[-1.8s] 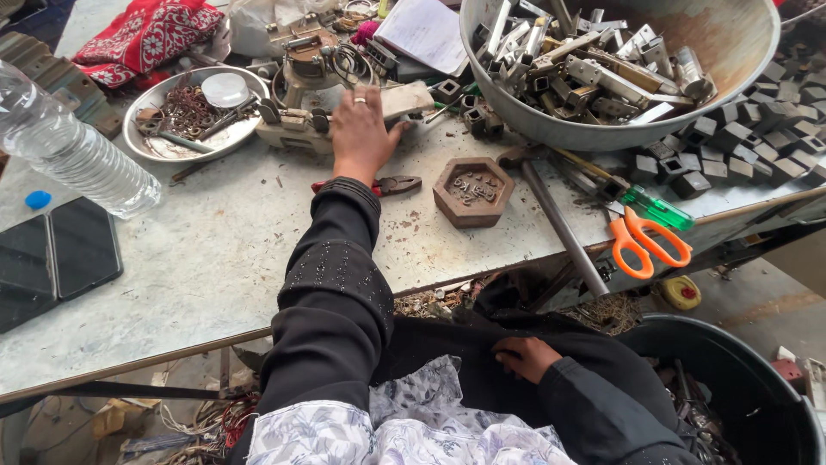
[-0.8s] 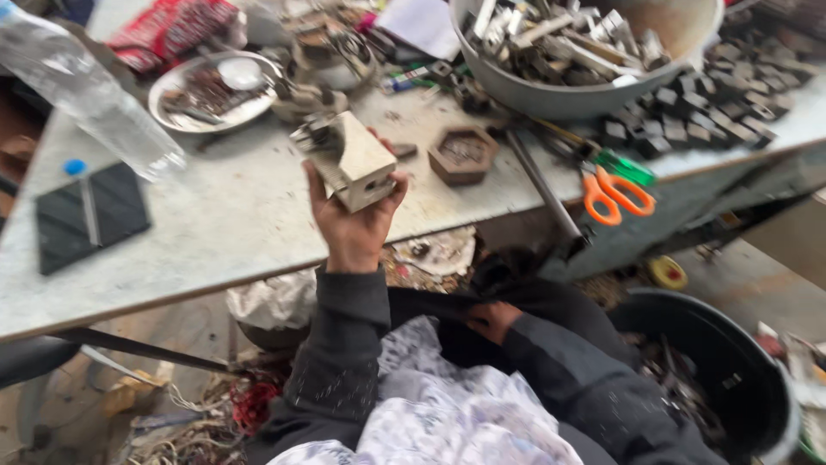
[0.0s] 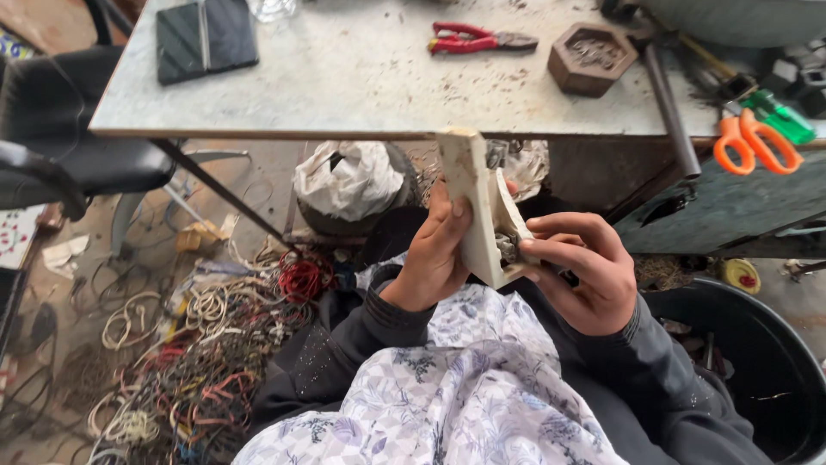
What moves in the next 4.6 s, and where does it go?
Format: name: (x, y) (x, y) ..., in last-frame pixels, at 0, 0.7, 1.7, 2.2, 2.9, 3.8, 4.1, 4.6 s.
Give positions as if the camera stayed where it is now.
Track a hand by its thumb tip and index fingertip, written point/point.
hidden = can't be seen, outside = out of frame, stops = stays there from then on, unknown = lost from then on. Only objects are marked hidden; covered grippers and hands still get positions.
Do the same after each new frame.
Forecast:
cream ceramic fuse base with metal contacts: (480, 212) (473, 226) (471, 223) (490, 230) (495, 267) (519, 288) (590, 319) (618, 350)
left hand: (456, 201)/(482, 171) (456, 217)/(482, 191) (449, 195)/(501, 217) (463, 204)/(513, 211) (488, 231)/(533, 239) (524, 255)/(566, 275) (593, 281)/(642, 311) (624, 313)/(660, 357)
right hand: (529, 267)/(530, 240) (503, 272)/(507, 253) (498, 276)/(497, 258) (539, 305)/(535, 278) (512, 325)/(526, 306) (529, 350)/(545, 338) (581, 379)/(596, 365) (618, 423)/(631, 403)

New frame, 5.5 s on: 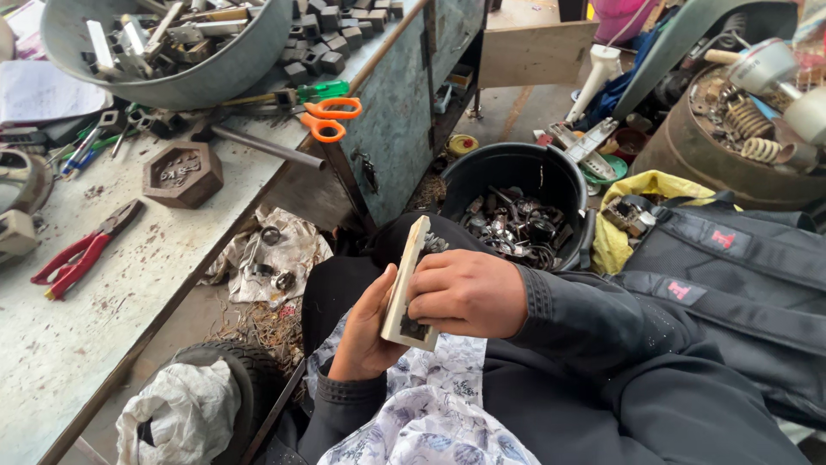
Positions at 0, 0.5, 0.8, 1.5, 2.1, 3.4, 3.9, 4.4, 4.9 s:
cream ceramic fuse base with metal contacts: (409, 284) (410, 280) (410, 284) (401, 281) (357, 300) (344, 299) (339, 299) stops
left hand: (386, 267)/(426, 276) (386, 270)/(422, 279) (391, 268)/(424, 278) (379, 271)/(415, 279) (335, 293)/(366, 286) (317, 298)/(348, 285) (313, 297)/(345, 282) (313, 293)/(346, 277) (313, 289)/(351, 279)
right hand: (428, 330)/(414, 318) (417, 324)/(415, 306) (430, 325)/(411, 316) (421, 329)/(405, 320) (375, 341)/(365, 331) (360, 340)/(355, 324) (354, 340)/(352, 323) (365, 327)/(350, 323) (361, 333)/(356, 319)

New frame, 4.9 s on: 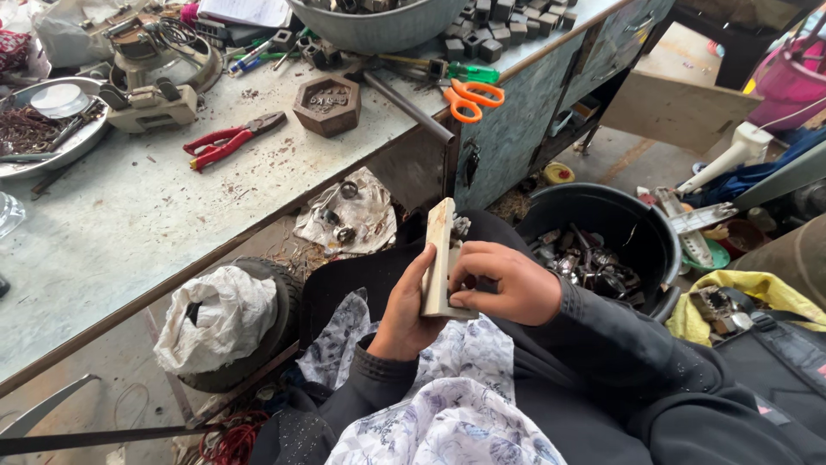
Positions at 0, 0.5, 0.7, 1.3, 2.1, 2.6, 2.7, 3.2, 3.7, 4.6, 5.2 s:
right hand: (461, 304)/(459, 290) (463, 311)/(459, 298) (463, 310)/(459, 296) (465, 312)/(460, 297) outside (638, 406)/(611, 392) (611, 367)/(585, 352) (506, 293)/(495, 264) (459, 314)/(454, 299) stops

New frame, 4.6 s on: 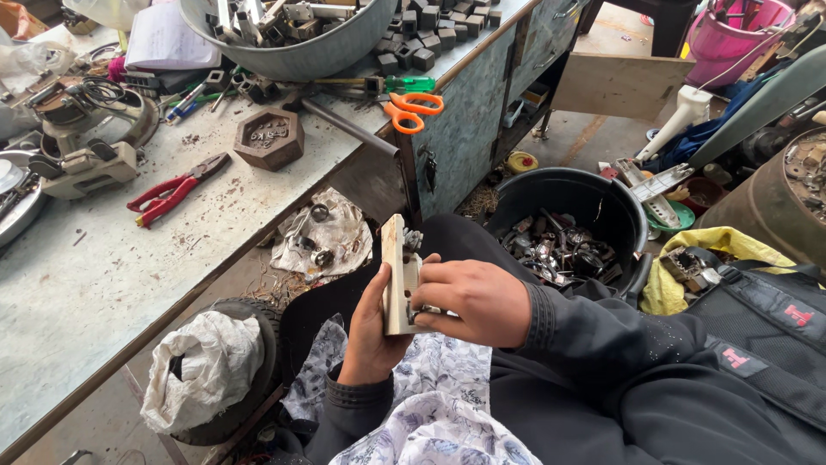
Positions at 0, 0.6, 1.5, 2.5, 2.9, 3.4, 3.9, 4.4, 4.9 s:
cream ceramic fuse base with metal contacts: (400, 276) (401, 277) (411, 275) (430, 266) (424, 270) (424, 269) (428, 269) (422, 272) (413, 276)
left hand: (381, 265)/(419, 253) (381, 267)/(419, 254) (393, 263)/(438, 253) (409, 256)/(447, 244) (405, 259)/(440, 241) (407, 258)/(444, 246) (411, 258)/(448, 245) (405, 261)/(438, 245) (384, 267)/(421, 254)
right hand: (426, 325)/(418, 308) (421, 327)/(419, 310) (427, 329)/(423, 312) (450, 317)/(451, 299) (444, 324)/(449, 309) (445, 321)/(445, 305) (453, 318)/(450, 304) (448, 323)/(438, 308) (461, 221)/(444, 214)

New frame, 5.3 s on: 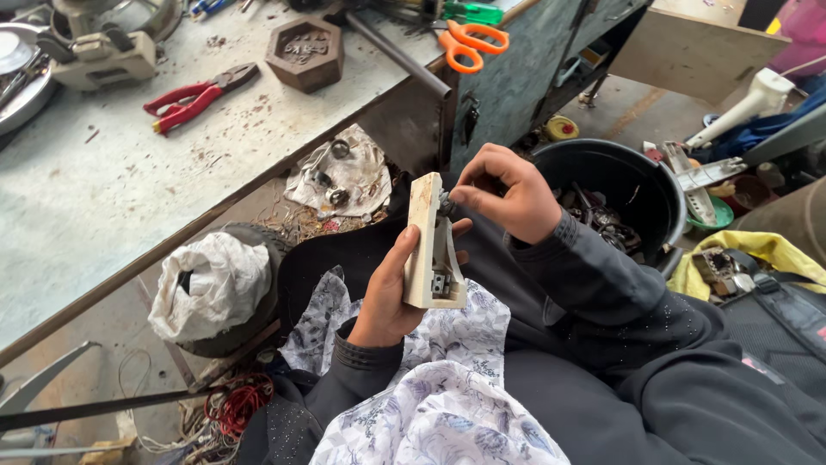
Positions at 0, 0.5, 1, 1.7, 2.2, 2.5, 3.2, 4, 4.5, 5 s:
cream ceramic fuse base with metal contacts: (432, 244) (406, 249) (394, 261) (396, 263) (398, 263) (406, 263) stops
left hand: (409, 227)/(445, 209) (381, 236)/(414, 217) (370, 242)/(404, 228) (366, 245)/(406, 237) (367, 243)/(408, 238) (376, 242)/(418, 234) stops
right hand: (458, 196)/(464, 189) (426, 210)/(420, 193) (410, 223)/(407, 198) (412, 220)/(411, 205) (420, 223)/(406, 207) (421, 221)/(420, 205) (430, 221)/(422, 196) (430, 221)/(427, 199) (427, 224)/(416, 206) (431, 230)/(415, 204)

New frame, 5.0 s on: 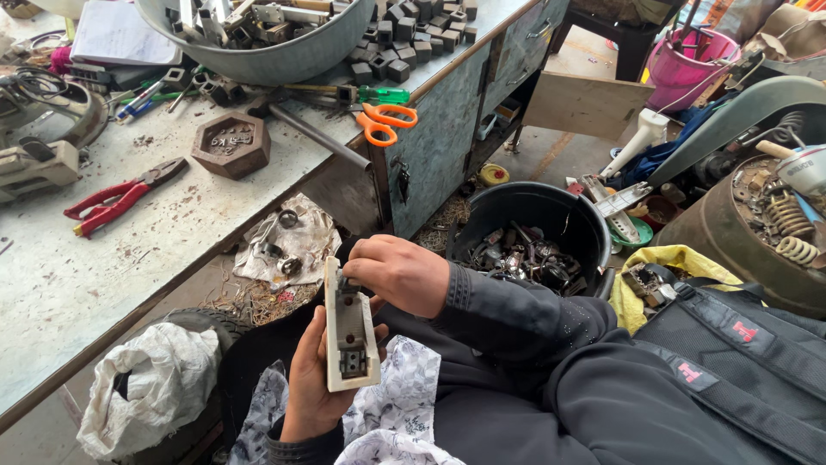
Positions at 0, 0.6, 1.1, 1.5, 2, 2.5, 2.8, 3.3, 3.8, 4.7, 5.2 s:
cream ceramic fuse base with metal contacts: (350, 325) (343, 327) (342, 331) (340, 331) (349, 322) (348, 324) (346, 333) (348, 331) (353, 328) (387, 316) (387, 297)
left hand: (314, 309)/(359, 293) (307, 313)/(351, 298) (307, 315)/(350, 305) (305, 313)/(352, 293) (317, 309)/(353, 300) (316, 312)/(349, 294) (302, 312)/(349, 298) (309, 311)/(354, 302) (313, 309)/(357, 297) (355, 291)/(396, 286) (354, 270)/(396, 250)
right hand: (367, 292)/(347, 271) (352, 285)/(345, 272) (350, 297)/(337, 277) (355, 261)/(345, 260) (347, 286)/(347, 273) (345, 293)/(344, 278) (344, 303)/(340, 285) (346, 299)/(343, 282) (351, 295)/(353, 281) (396, 287)/(394, 270) (467, 218)/(452, 214)

